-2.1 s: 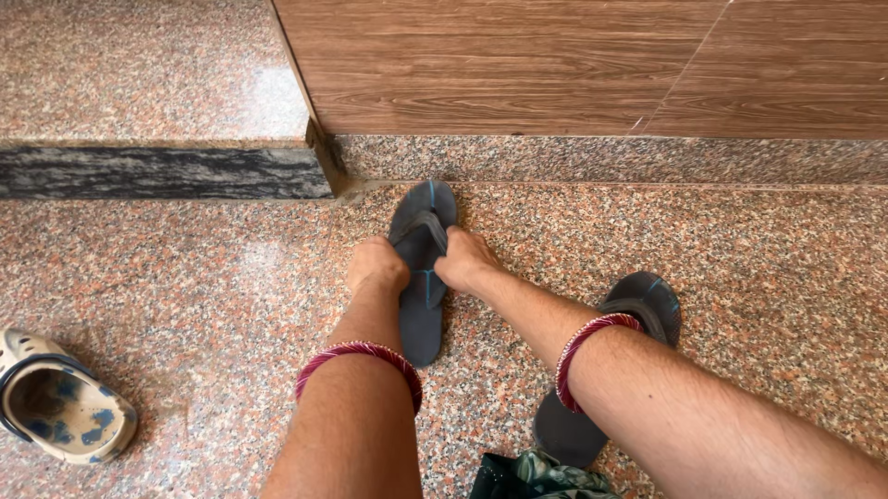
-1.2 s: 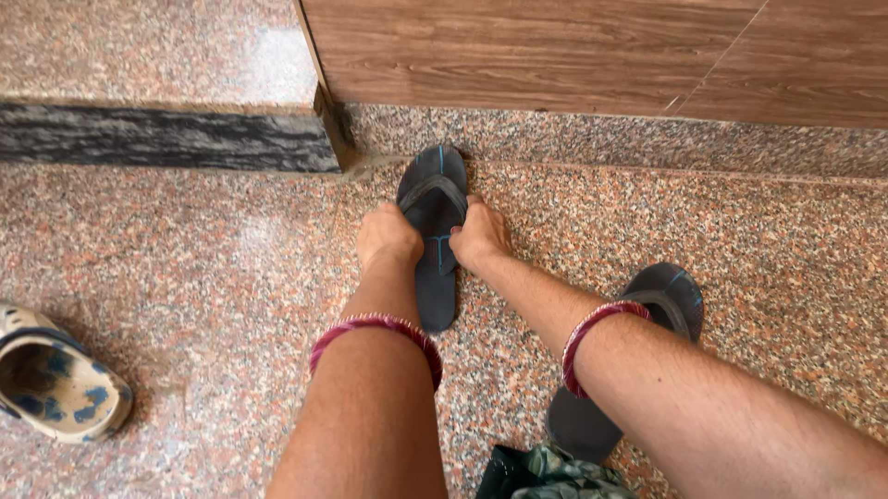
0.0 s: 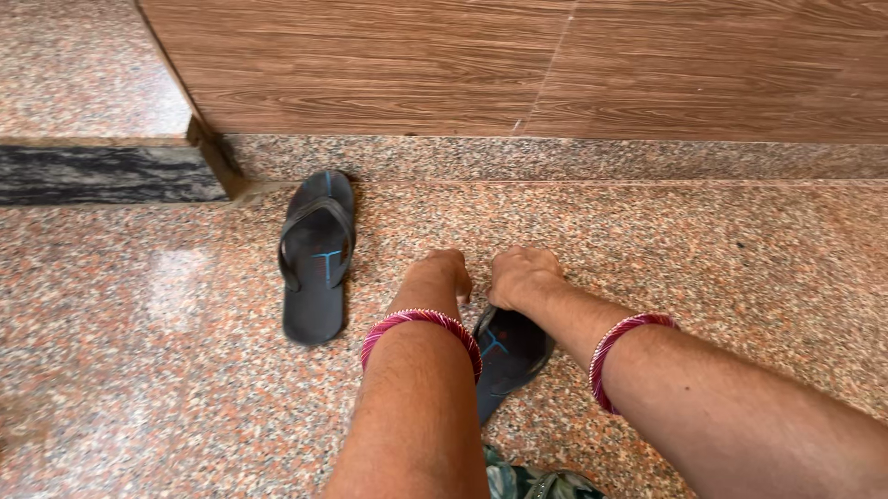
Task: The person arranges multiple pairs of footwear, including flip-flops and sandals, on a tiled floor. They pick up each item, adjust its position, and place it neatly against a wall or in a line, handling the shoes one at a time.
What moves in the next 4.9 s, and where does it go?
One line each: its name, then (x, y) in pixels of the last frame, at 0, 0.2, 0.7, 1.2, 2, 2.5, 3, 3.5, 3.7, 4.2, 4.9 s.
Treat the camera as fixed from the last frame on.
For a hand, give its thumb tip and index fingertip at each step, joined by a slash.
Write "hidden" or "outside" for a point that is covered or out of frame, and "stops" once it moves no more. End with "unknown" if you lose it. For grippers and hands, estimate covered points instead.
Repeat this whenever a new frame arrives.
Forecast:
black flip-flop with blue markings: (505, 349) (520, 350) (527, 349) (502, 324) (392, 240) (388, 234) (388, 238) (386, 253) (349, 271) stops
left hand: (463, 305)/(452, 277) (477, 312)/(468, 289) (498, 320)/(490, 306) (482, 292)/(480, 290) (359, 205)/(360, 189) (367, 205)/(360, 192) (372, 215)/(364, 194) (377, 232)/(362, 209) (374, 241)/(361, 214) (223, 328)/(220, 293) outside
right hand: (490, 297)/(513, 284) (482, 303)/(526, 297) (526, 299)/(543, 289) (508, 284)/(526, 285) (418, 217)/(432, 206) (420, 220)/(428, 208) (418, 223)/(429, 211) (413, 240)/(427, 212) (397, 237)/(409, 200) (265, 286)/(263, 255) outside

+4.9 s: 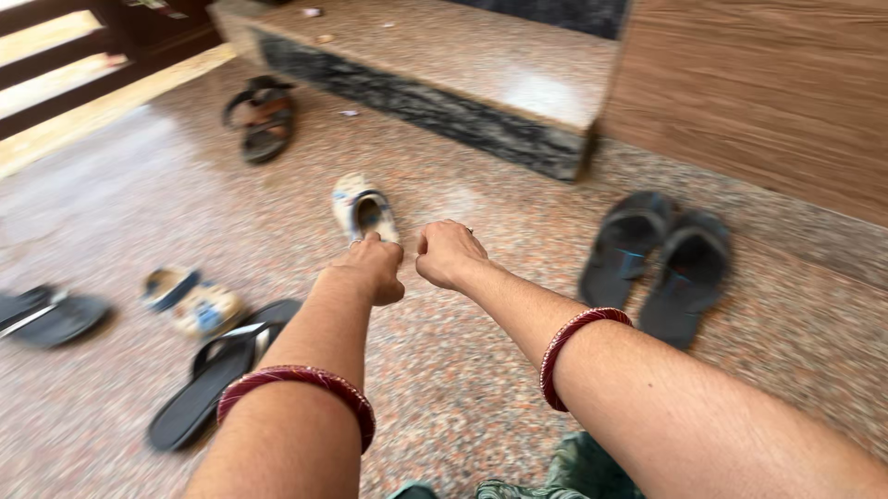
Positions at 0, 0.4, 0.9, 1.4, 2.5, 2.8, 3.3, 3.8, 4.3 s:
black and brown strapped sandal: hidden hidden outside outside outside outside (241, 373) (417, 267) (481, 276)
left hand: (389, 290)/(395, 265) (244, 381)/(244, 350) outside outside outside (106, 474)/outside (304, 299)/(287, 293) (462, 241)/(442, 238) (513, 253)/(483, 251)
right hand: (432, 264)/(426, 259) (291, 324)/(291, 308) (75, 481)/(63, 479) outside outside (136, 478)/(129, 479) (293, 314)/(290, 313) (461, 244)/(451, 243) (508, 259)/(505, 268)

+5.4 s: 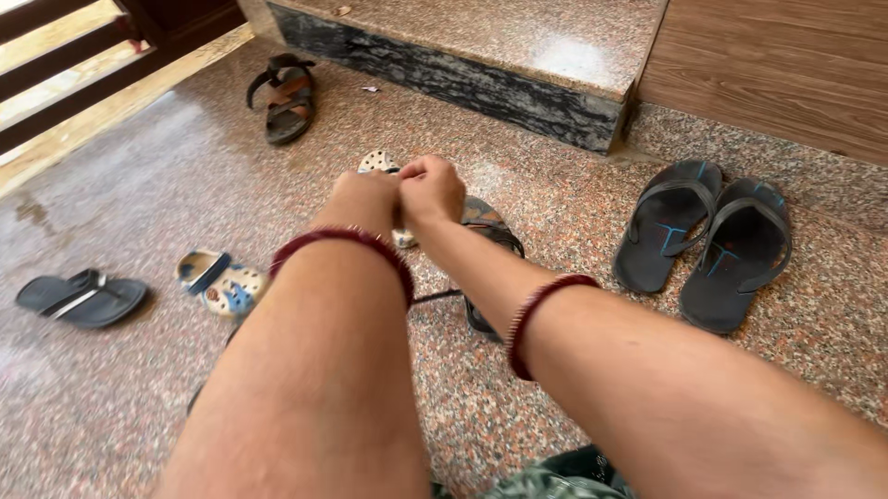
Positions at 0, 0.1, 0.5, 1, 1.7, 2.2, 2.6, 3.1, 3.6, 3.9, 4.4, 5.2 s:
black and brown strapped sandal: (289, 100) (289, 100) (289, 100) (289, 100) (289, 100) (289, 100) (288, 103) (297, 104) (302, 108) (299, 126) (311, 141) (308, 134)
left hand: (400, 216)/(389, 200) (415, 203)/(404, 188) (463, 168)/(456, 154) (386, 133)/(386, 120) (278, 139)/(258, 116) (227, 138)/(219, 113) (218, 148)/(213, 113) (223, 148)/(218, 122) (231, 153)/(227, 125) (236, 145)/(227, 117) (239, 151)/(238, 121) (255, 136)/(251, 100)
right hand: (409, 183)/(402, 180) (424, 181)/(418, 173) (469, 159)/(452, 139) (398, 142)/(409, 127) (251, 156)/(281, 146) (236, 141)/(246, 126) (228, 145)/(235, 115) (226, 157)/(236, 127) (235, 159)/(245, 130) (253, 165)/(252, 153) (273, 170)/(291, 159) (290, 139)/(299, 136)

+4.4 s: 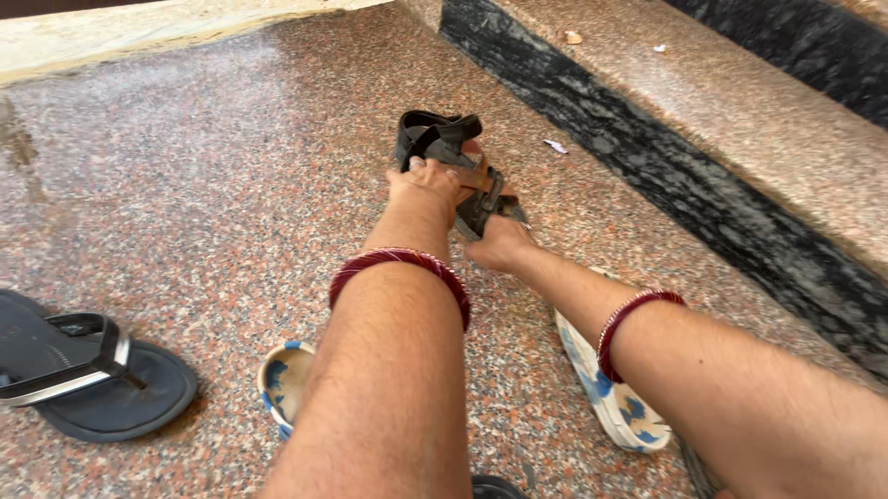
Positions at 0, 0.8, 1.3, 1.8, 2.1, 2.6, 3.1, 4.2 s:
black and brown strapped sandal: (462, 176) (458, 163) (456, 204) (476, 226) (485, 236) (514, 254) (576, 245) outside
left hand: (447, 225)/(450, 176) (467, 204)/(477, 152) (500, 198)/(488, 179) (514, 185)/(505, 174) (526, 249)/(487, 206) (518, 232)/(485, 225) (591, 215)/(543, 204) outside
right hand: (471, 254)/(490, 238) (500, 213)/(506, 207) (509, 231)/(526, 224) (529, 243)/(547, 222) (493, 256)/(546, 229) (522, 274)/(535, 267) (590, 256)/(575, 261) outside

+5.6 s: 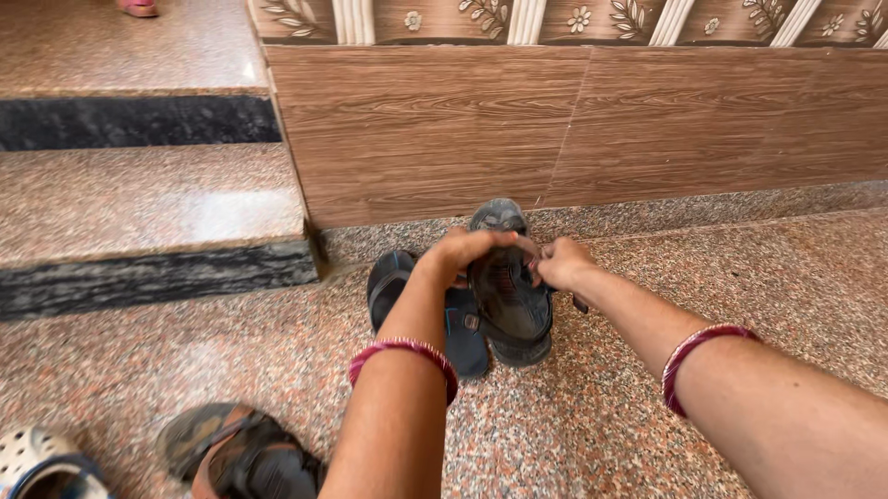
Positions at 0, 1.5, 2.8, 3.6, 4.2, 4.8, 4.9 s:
black and brown strapped sandal: (508, 283) (526, 293) (525, 293) (523, 294) (518, 299) stops
left hand: (513, 237)/(485, 244) (510, 279)/(507, 254) (522, 278)/(491, 234) (508, 277)/(508, 247) (494, 278)/(488, 239) (400, 297)/(386, 278) (376, 309)/(361, 293)
right hand: (531, 269)/(536, 275) (546, 285)/(548, 269) (536, 273)/(525, 250) (539, 295)/(524, 246) (519, 296)/(506, 250) (421, 309)/(409, 286) (395, 318)/(384, 299)

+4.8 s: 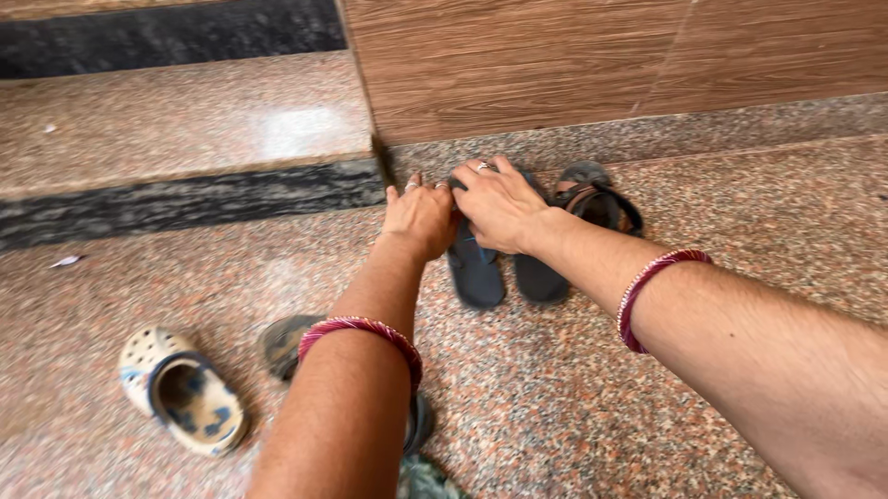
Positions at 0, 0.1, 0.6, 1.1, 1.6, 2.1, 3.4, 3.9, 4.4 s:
black and brown strapped sandal: (340, 381) (340, 381) (340, 381) (351, 390) (363, 386) (434, 332) (425, 328) stops
left hand: (457, 213)/(443, 194) (431, 225)/(416, 209) (321, 330)/(336, 305) (279, 415)/(282, 389) (314, 421)/(297, 394) (421, 347)/(401, 324) (380, 410)/(387, 348) (394, 404)/(392, 380) (405, 402)/(399, 374)
right hand: (479, 226)/(466, 201) (451, 234)/(440, 214) (355, 319)/(343, 309) (327, 401)/(277, 396) (351, 391)/(314, 382) (433, 323)/(427, 314) (406, 324)/(455, 326) (430, 339)/(454, 325) (455, 363)/(438, 325)

